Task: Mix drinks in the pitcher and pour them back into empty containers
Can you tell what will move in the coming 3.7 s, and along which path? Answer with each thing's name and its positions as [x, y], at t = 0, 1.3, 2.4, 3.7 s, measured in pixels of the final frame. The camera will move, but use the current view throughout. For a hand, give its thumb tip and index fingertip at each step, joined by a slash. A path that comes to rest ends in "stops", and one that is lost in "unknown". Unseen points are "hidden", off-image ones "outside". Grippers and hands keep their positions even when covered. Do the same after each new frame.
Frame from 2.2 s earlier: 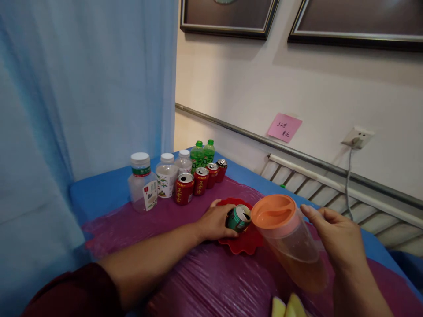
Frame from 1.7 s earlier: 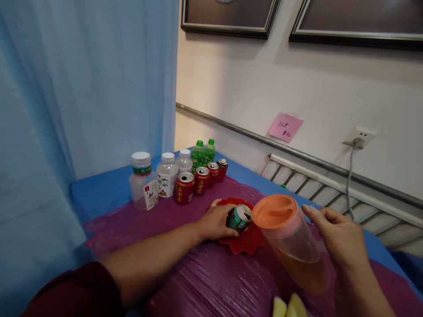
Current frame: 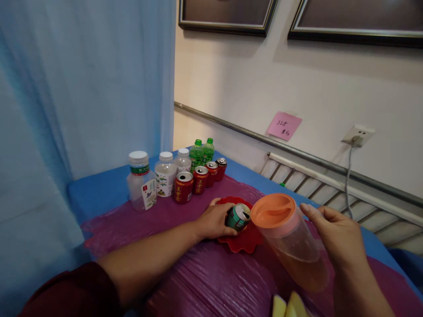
clear pitcher with orange lid: [290, 240] [287, 221] [296, 221] [299, 223]
green drink can: [238, 217] [240, 215] [248, 214] [251, 215]
left hand: [238, 238]/[241, 211] [239, 233]/[243, 206] [240, 229]/[242, 203] [246, 234]/[244, 201]
right hand: [301, 204]/[317, 226] [323, 199]/[328, 219] [337, 208]/[336, 211] [243, 225]/[254, 194]

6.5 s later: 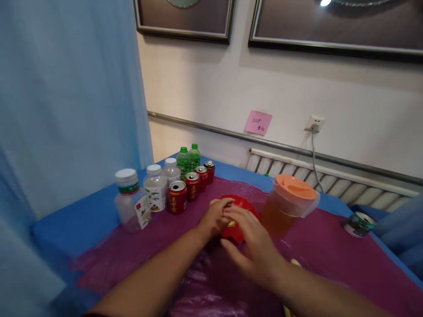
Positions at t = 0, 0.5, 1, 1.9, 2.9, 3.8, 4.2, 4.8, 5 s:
red can with yellow lettering: [177, 197] [172, 198] [238, 176] [236, 199] [236, 201] [234, 202] stops
right hand: [226, 239]/[222, 216] [166, 201]/[174, 187] [235, 186]/[247, 168] [242, 191]/[248, 178] [241, 190]/[245, 181] [237, 202]/[240, 181] [270, 173]/[271, 164] [316, 187]/[308, 198] [314, 185]/[311, 200]

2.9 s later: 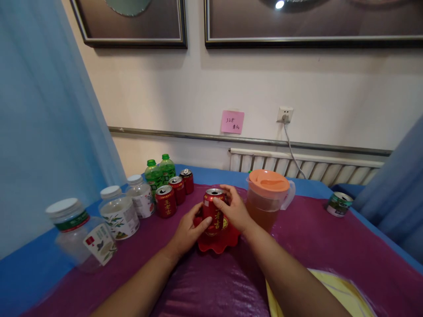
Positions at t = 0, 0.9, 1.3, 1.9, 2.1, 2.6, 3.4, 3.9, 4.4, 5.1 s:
clear pitcher with orange lid: [266, 200] [266, 200] [266, 200] [264, 201] [260, 202] [254, 195] [261, 205] [259, 209] [260, 213] [259, 214]
red can with yellow lettering: [213, 211] [209, 213] [209, 211] [209, 214] [208, 214] [207, 214] [212, 219] [213, 220] stops
left hand: [212, 217]/[211, 203] [214, 225]/[212, 204] [213, 220]/[209, 203] [216, 223]/[211, 203] [215, 223]/[210, 202] [212, 224]/[208, 204] [217, 234]/[211, 209] [218, 238]/[212, 213] stops
right hand: [213, 200]/[219, 187] [208, 215]/[212, 190] [233, 177]/[236, 167] [289, 181]/[286, 192] [287, 179]/[288, 195] [277, 159]/[283, 177] [269, 170]/[277, 183] [263, 174]/[273, 186] [261, 177]/[273, 189] [259, 179]/[272, 191]

